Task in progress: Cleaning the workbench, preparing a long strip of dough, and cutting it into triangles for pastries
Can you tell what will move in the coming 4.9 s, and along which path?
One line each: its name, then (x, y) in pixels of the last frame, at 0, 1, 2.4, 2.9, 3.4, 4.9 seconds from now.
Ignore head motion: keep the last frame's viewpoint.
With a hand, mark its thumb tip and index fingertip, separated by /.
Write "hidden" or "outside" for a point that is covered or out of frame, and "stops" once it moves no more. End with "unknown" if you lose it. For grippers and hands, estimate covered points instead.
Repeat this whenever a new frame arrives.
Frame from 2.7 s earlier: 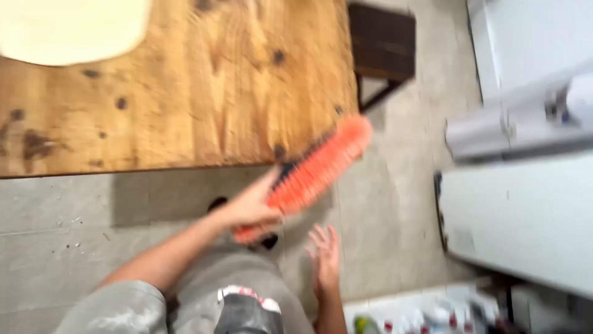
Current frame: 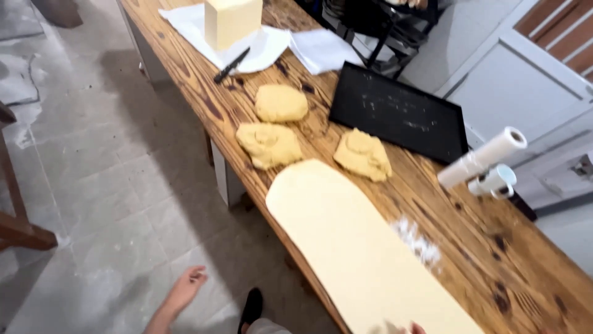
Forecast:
tiny dark piece: hidden hidden (285, 50) (288, 62) (245, 22) hidden
left hand: (207, 274)/(207, 267) (151, 156)/(154, 159) unknown
right hand: (380, 310)/(392, 301) (301, 46)/(286, 45) (312, 44)/(292, 43) (310, 55)/(296, 41) (275, 7)/outside (207, 109)/(204, 114)

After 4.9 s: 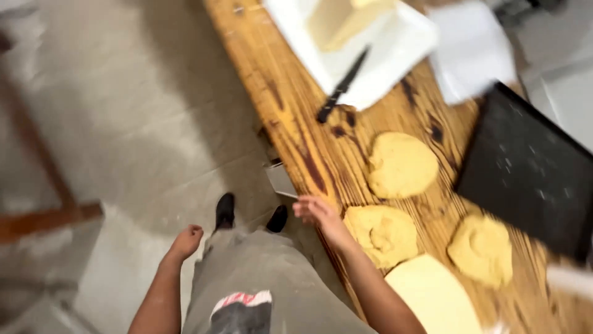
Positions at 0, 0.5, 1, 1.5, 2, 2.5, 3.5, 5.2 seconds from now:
large yellow dough lump: (383, 236) (383, 236) (400, 247) (381, 245) (398, 269) (366, 232) (306, 139) hidden
left hand: (204, 228)/(201, 225) (230, 193)/(235, 195) (376, 240)/(367, 208) (370, 246)/(364, 228) (364, 264)/(371, 244) (345, 203)/(358, 190) (291, 131)/(295, 114) unknown
right hand: (310, 204)/(301, 197) (293, 327)/(291, 327) (387, 267)/(405, 266) (388, 235)/(399, 226) (420, 280)/(437, 266) (405, 227)/(403, 226) (320, 144)/(328, 136) unknown

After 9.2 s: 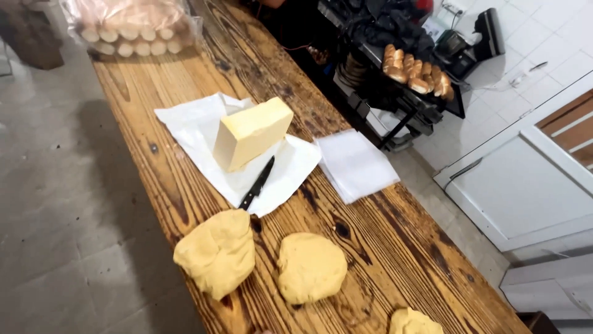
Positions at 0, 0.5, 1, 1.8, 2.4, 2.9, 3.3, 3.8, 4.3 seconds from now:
small yellow dough lump: (415, 323) (415, 323) outside (368, 231) (362, 245) stops

